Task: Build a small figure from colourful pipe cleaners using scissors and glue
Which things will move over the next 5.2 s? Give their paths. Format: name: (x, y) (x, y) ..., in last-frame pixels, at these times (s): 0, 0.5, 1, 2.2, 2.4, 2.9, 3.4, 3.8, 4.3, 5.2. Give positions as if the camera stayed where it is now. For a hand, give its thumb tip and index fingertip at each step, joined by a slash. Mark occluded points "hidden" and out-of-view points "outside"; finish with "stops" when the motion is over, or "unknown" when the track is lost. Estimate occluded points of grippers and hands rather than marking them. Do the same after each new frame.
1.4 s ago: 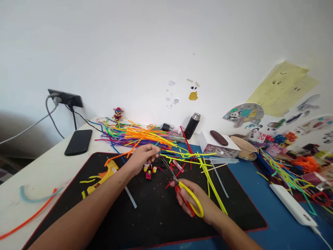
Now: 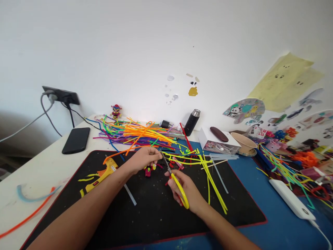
yellow and red handled scissors: (173, 178) (172, 181) (172, 181) (172, 182) (172, 181) (172, 182) (172, 182) (172, 182) (175, 180) (170, 193)
right hand: (168, 178)/(165, 177) (165, 179)/(167, 184) (164, 179)/(167, 184) (163, 184)/(167, 184) (164, 186)/(167, 184) (166, 189)/(166, 184) (168, 191)/(167, 184) (168, 191)/(167, 184) (167, 186)/(167, 182) (177, 199)/(170, 191)

